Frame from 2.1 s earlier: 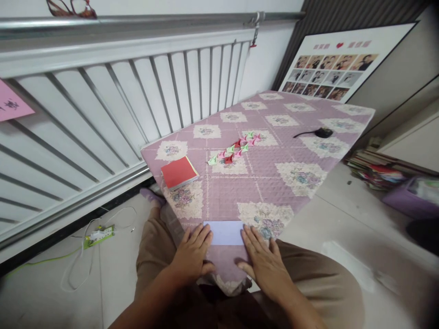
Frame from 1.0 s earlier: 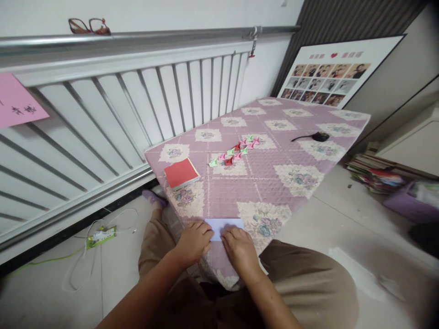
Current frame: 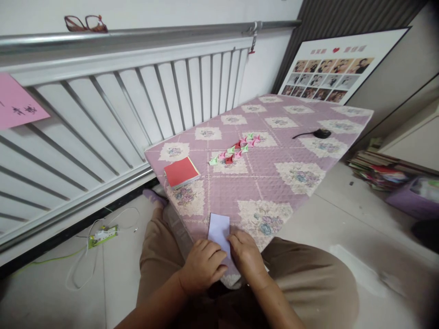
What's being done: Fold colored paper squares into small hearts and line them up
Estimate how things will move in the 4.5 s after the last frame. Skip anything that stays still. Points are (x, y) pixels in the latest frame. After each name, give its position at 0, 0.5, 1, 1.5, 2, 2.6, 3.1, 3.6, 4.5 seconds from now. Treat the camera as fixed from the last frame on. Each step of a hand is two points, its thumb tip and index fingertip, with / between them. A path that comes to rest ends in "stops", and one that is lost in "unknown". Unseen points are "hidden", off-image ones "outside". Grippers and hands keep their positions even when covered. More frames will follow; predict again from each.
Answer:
lavender folding paper: (219, 239) (221, 235) (221, 229) stops
left hand: (226, 264)/(224, 256) (211, 241)/(213, 241) (213, 234)/(209, 240) (218, 238)/(223, 234) (218, 239)/(223, 231) (218, 239)/(223, 229) (218, 239)/(223, 229) (223, 263)/(224, 234) (212, 264)/(217, 240)
right hand: (232, 240)/(226, 240) (230, 243)/(229, 241) (227, 230)/(234, 239) (229, 230)/(233, 232) (229, 229)/(232, 228) (227, 225)/(231, 230) (227, 226)/(232, 230) (228, 225)/(231, 231) (222, 251)/(218, 238)

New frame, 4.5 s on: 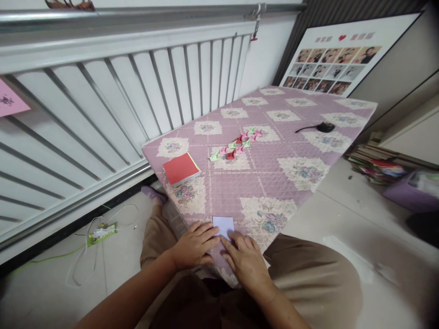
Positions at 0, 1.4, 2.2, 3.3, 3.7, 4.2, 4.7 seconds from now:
lavender folding paper: (223, 228) (223, 228) (221, 227) (224, 237) (230, 236) (222, 241) (224, 235)
left hand: (215, 265)/(220, 239) (210, 257)/(213, 241) (208, 256)/(214, 240) (217, 230)/(221, 228) (225, 233)/(228, 223) (215, 236)/(221, 227) (214, 223)/(217, 216)
right hand: (225, 250)/(221, 237) (231, 230)/(231, 227) (229, 232)/(228, 225) (243, 236)/(241, 228) (239, 244)/(231, 238) (236, 245)/(230, 236) (240, 245)/(237, 244)

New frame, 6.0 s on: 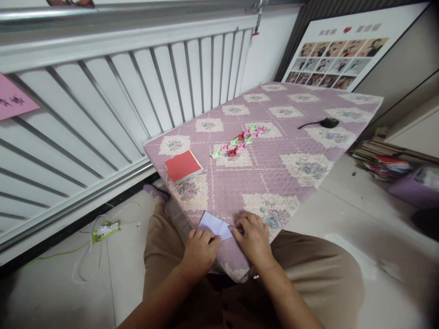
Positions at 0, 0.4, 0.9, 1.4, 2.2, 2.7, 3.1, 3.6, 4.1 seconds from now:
lavender folding paper: (215, 228) (213, 226) (213, 227) (213, 228) (221, 237) (222, 240) stops
left hand: (218, 243)/(221, 238) (217, 243)/(221, 238) (196, 232)/(203, 226) (197, 229)/(203, 227) (209, 224)/(211, 226) (214, 221)/(218, 222) (217, 234)/(224, 226) (224, 270)/(223, 237) (218, 260)/(220, 238)
right hand: (233, 226)/(237, 227) (228, 237)/(222, 230) (222, 241)/(221, 229) (220, 242)/(221, 229) (228, 232)/(228, 235) (233, 231)/(231, 234) (232, 236)/(227, 233) (230, 231)/(230, 229) (230, 238)/(231, 239)

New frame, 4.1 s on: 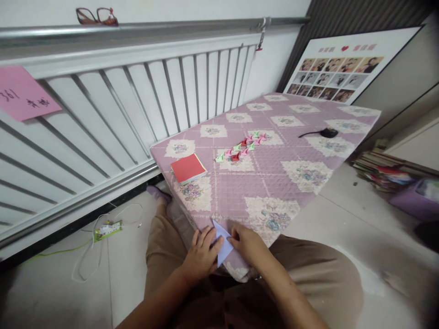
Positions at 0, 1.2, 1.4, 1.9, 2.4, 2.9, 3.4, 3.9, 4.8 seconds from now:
lavender folding paper: (223, 242) (227, 235) (228, 236) (227, 242) (226, 250) (226, 244) (227, 245) stops
left hand: (220, 260)/(222, 238) (228, 235)/(228, 238) (231, 238)/(230, 241) (225, 243)/(229, 249) (230, 251)/(234, 248) (228, 250)/(233, 250) (225, 250)/(231, 252) (225, 250)/(229, 246) (224, 246)/(230, 242)
right hand: (233, 238)/(234, 239) (224, 243)/(224, 252) (225, 243)/(226, 254) (254, 247)/(251, 240) (241, 254)/(235, 253) (239, 252)/(233, 248) (237, 252)/(234, 249) (241, 256)/(238, 243) (243, 255)/(239, 253)

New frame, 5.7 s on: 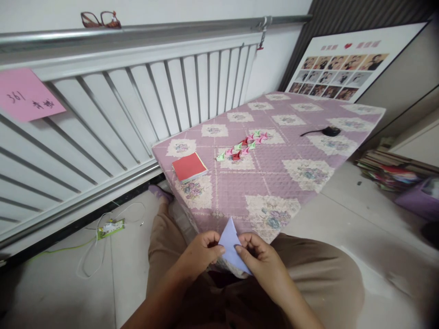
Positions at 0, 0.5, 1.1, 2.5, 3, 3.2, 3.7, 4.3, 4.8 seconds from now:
lavender folding paper: (232, 247) (232, 248) (231, 257) (233, 264) (236, 261) (235, 253) (232, 238) stops
left hand: (226, 250)/(223, 249) (224, 245)/(224, 238) (223, 250)/(222, 245) (227, 263)/(242, 244) (229, 262)/(232, 266) (224, 257)/(224, 260) (226, 240)/(220, 234) (234, 243)/(234, 248) (232, 239)/(236, 234)
right hand: (235, 244)/(236, 246) (238, 241)/(241, 239) (235, 263)/(229, 245) (235, 267)/(236, 269) (245, 261)/(249, 269) (246, 255)/(253, 265) (240, 240)/(248, 251) (241, 236)/(248, 245) (235, 227)/(235, 234)

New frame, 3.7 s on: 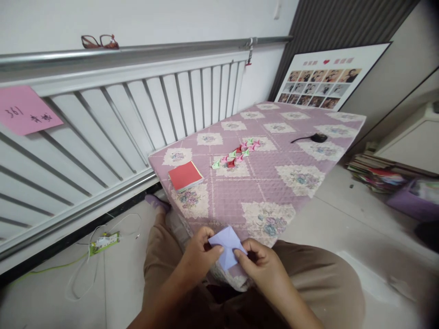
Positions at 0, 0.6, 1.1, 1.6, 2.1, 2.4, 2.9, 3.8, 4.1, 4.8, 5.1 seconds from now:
lavender folding paper: (228, 247) (228, 243) (229, 246) (233, 239) (237, 226) (240, 224) stops
left hand: (221, 249)/(215, 244) (230, 252)/(231, 258) (228, 249)/(232, 243) (235, 250)/(238, 248) (238, 247)/(242, 235) (241, 250)/(245, 234) (236, 235)/(239, 231) (235, 229)/(233, 216) (234, 230)/(232, 216) (232, 229)/(233, 223) (231, 229)/(233, 224)
right hand: (235, 249)/(244, 260) (236, 245)/(244, 254) (230, 236)/(231, 243) (235, 226)/(237, 235) (239, 216)/(239, 222) (248, 212)/(246, 204) (248, 227)/(249, 230) (248, 224)/(248, 221) (250, 226)/(249, 227) (249, 229)/(249, 228) (243, 233)/(244, 221)

